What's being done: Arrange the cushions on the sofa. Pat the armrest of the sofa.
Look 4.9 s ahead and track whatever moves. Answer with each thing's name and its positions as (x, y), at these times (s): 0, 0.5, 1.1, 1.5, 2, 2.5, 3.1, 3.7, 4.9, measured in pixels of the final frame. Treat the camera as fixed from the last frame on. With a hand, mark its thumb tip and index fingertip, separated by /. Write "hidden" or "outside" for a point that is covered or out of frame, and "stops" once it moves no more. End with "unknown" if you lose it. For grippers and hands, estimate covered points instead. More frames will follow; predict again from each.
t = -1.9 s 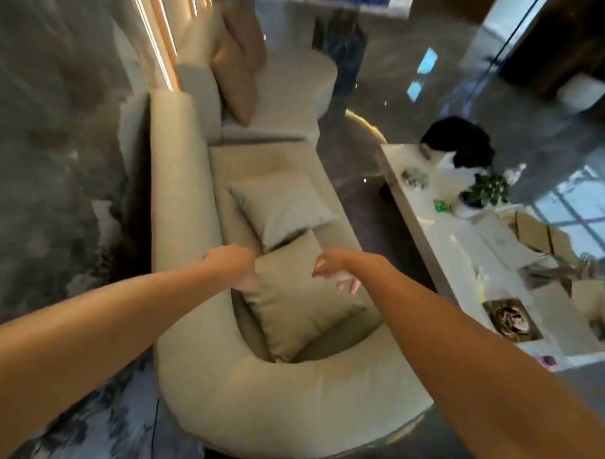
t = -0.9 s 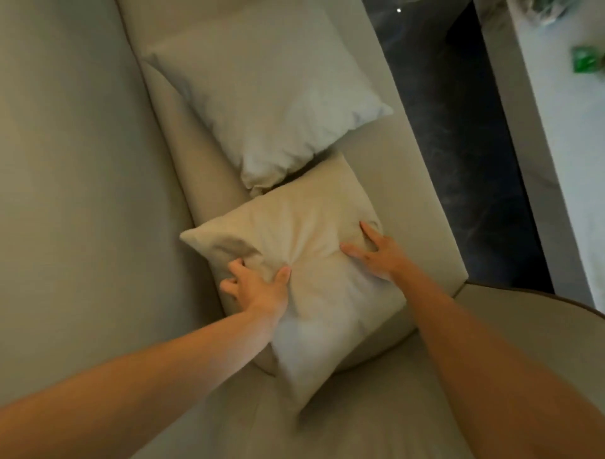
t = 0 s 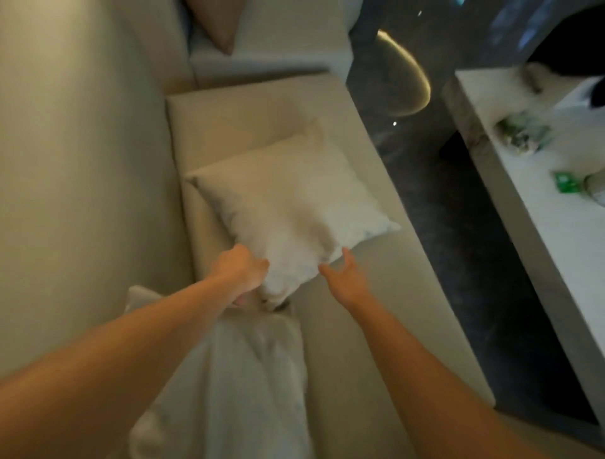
pale grey-beige square cushion: (288, 208) (284, 206) (171, 141) (161, 160) (162, 168) stops
curved cream sofa section: (321, 350) (321, 350) (321, 350) (321, 350) (321, 350) outside outside outside outside
left hand: (264, 260)/(249, 269) (283, 232)/(245, 231) (133, 166)/(107, 146) (135, 245)/(125, 220) outside outside outside outside outside
right hand: (319, 263)/(343, 247) (315, 210)/(345, 197) (205, 180)/(227, 189) (235, 285)/(231, 299) outside outside outside outside outside

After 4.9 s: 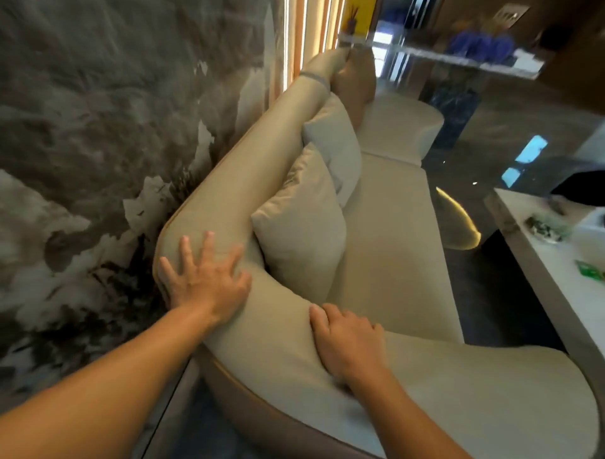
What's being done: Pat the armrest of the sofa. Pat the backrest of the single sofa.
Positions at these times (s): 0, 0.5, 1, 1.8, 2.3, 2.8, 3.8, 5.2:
left hand: (248, 267)/(244, 244) (310, 321)/(302, 296) unknown
right hand: (316, 308)/(321, 311) (319, 340)/(331, 313) unknown

